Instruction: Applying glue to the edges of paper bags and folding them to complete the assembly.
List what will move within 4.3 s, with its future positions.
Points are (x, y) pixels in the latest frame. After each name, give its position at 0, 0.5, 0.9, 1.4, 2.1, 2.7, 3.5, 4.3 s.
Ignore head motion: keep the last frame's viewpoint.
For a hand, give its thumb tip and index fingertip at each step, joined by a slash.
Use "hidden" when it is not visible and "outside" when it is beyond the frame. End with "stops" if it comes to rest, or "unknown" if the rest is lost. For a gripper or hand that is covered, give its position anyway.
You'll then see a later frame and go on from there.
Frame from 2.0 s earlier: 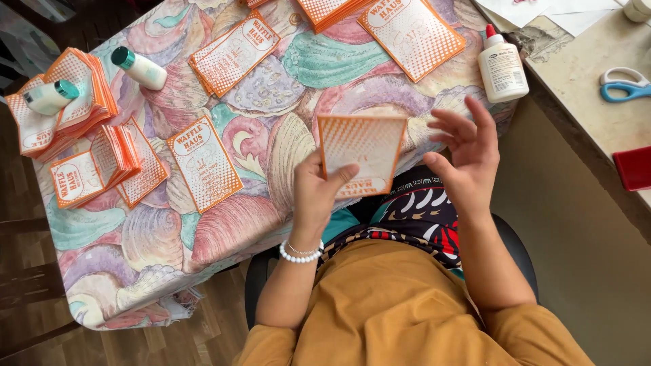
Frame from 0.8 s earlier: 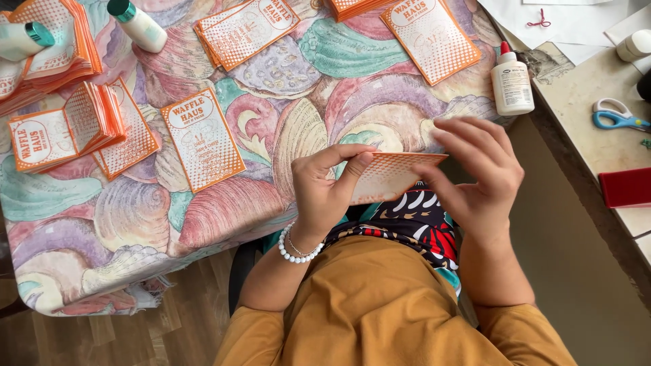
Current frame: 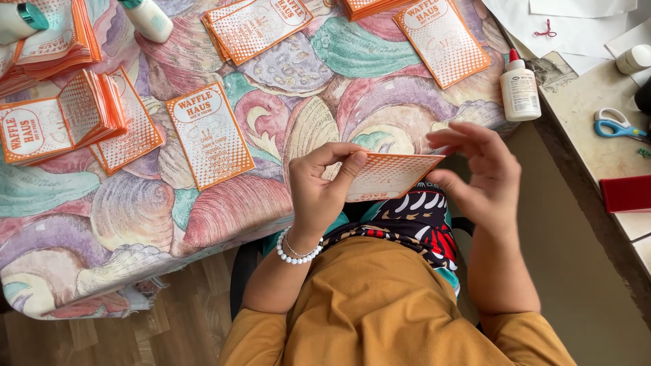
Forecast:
orange and white Waffle Haus paper bag: (389, 176) (392, 196) (396, 168) (397, 167) (395, 170) (384, 144) (369, 136) (381, 134)
left hand: (364, 153)/(366, 154) (395, 182)/(388, 153) (343, 158)/(340, 154) (334, 156)/(333, 154) (327, 154)/(329, 156) (322, 137)/(318, 116) (362, 169)/(357, 137) (358, 176)/(356, 134)
right hand: (427, 169)/(445, 131) (397, 181)/(427, 108) (445, 158)/(477, 100) (455, 140)/(507, 99) (460, 143)/(515, 99) (421, 102)/(439, 80) (364, 134)/(362, 119) (408, 123)/(407, 102)

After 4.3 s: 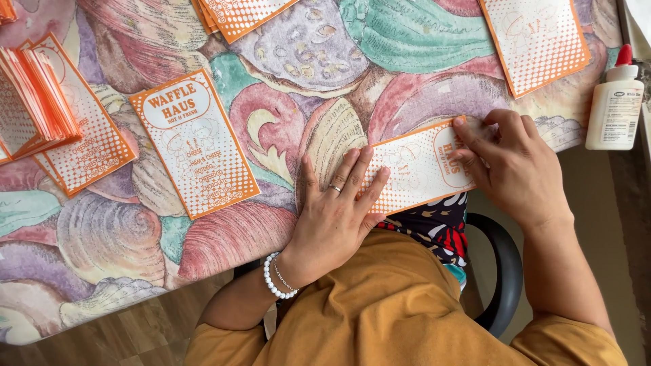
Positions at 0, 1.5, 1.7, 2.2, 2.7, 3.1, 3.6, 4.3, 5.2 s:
orange and white Waffle Haus paper bag: (419, 166) (419, 166) (419, 166) (416, 164) (418, 165) (417, 166) (419, 165) (416, 166) (434, 180)
left hand: (384, 217)/(389, 167) (381, 212)/(377, 163) (381, 214)/(374, 162) (382, 216)/(373, 168) (379, 215)/(374, 167) (379, 213)/(374, 166) (381, 213)/(375, 163) (383, 213)/(374, 168) (418, 252)/(396, 213)
right hand: (455, 152)/(458, 121) (462, 148)/(460, 120) (460, 150)/(459, 121) (455, 165)/(467, 112) (464, 156)/(457, 119) (469, 153)/(461, 123) (476, 153)/(467, 120) (433, 163)/(425, 129) (449, 221)/(495, 186)

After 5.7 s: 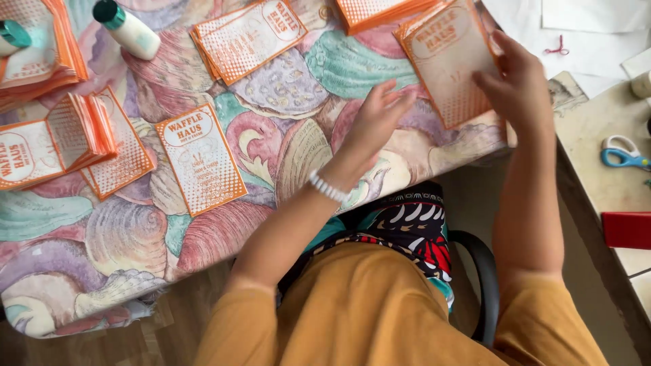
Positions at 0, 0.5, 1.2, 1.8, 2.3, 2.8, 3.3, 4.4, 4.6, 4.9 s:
orange and white Waffle Haus paper bag: (454, 63) (444, 55) (467, 40) (451, 69) stops
orange and white Waffle Haus paper bag: (201, 160) (201, 160) (201, 160) (201, 160) (219, 159) (244, 157) (335, 142) (338, 139) (336, 140) (329, 118)
thin stack of Waffle Haus paper bags: (453, 69) (446, 62) (472, 36) (451, 71) stops
left hand: (414, 96)/(396, 83) (429, 60)/(400, 43) (441, 74)/(438, 44) (254, 207)/(240, 170) (254, 210)/(249, 193) (280, 187)/(282, 179) (352, 162)/(346, 153) (332, 184)/(337, 166) (331, 167)/(340, 152) (326, 168)/(345, 149)
right hand: (477, 80)/(495, 35) (455, 61)/(458, 50) (455, 70)/(478, 28) (472, 78)/(517, 33) (467, 127)/(497, 91) (418, 164)/(433, 133) (367, 194)/(380, 158) (369, 206)/(369, 173) (482, 150)/(505, 129) (498, 133)/(538, 111)

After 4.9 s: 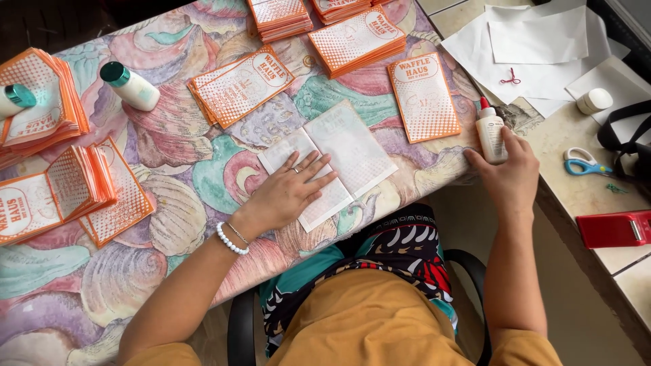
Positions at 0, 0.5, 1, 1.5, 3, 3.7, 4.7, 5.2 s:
white glue bottle with red cap: (492, 134) (537, 141) (493, 167) (348, 187) (340, 193) (359, 179) (379, 160) (379, 166)
left hand: (320, 192)/(338, 173) (311, 200)/(323, 177) (308, 196)/(317, 169) (308, 198)/(314, 171) stops
right hand: (474, 150)/(505, 127) (525, 143)/(539, 150) (481, 166)/(512, 155) (331, 189)/(348, 179) (329, 187)/(344, 183) (345, 176)/(359, 171) (364, 156)/(384, 159) (366, 158)/(386, 163)

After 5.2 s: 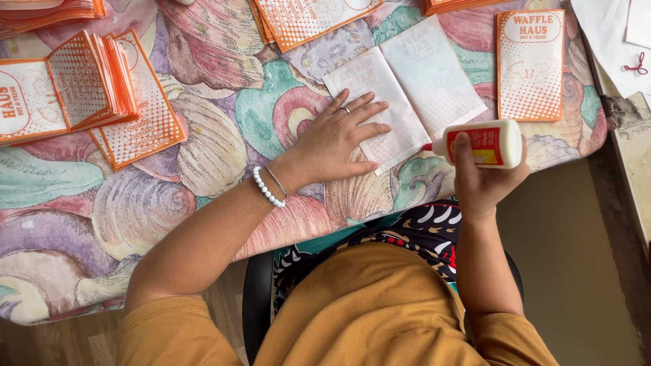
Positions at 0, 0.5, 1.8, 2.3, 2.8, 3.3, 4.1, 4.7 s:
orange and white Waffle Haus paper bag: (405, 94) (398, 96) (377, 102) stops
white glue bottle with red cap: (478, 144) (575, 167) (431, 174) (443, 172) (455, 167) (461, 164) (504, 138) (486, 151)
left hand: (374, 168)/(390, 129) (371, 148)/(389, 134) (372, 178)/(385, 132) stops
right hand: (466, 132)/(488, 142) (571, 157)/(604, 170) (414, 170)/(436, 162) (421, 170)/(454, 163) (436, 159)/(470, 157) (447, 149)/(471, 150) (489, 124)/(512, 134) (473, 138)/(505, 143)

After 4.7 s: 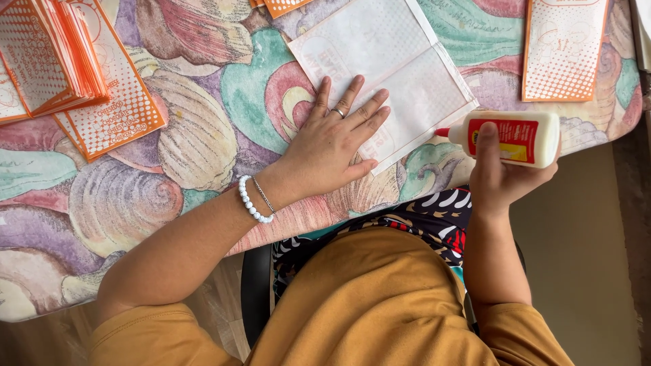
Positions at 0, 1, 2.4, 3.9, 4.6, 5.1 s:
orange and white Waffle Haus paper bag: (384, 77) (384, 77) (395, 82) (440, 128) (484, 213) (486, 216)
white glue bottle with red cap: (506, 137) (551, 111) (625, 125) stops
left hand: (376, 165)/(389, 109) (376, 164)/(389, 109) (344, 81)/(348, 55) (439, 153)/(431, 135) (496, 215)/(488, 198) (508, 220)/(502, 205)
right hand: (492, 122)/(529, 129) (537, 95)/(554, 104) (640, 160)/outside (490, 234)/(496, 208) (566, 214)/outside (560, 216)/(640, 183)

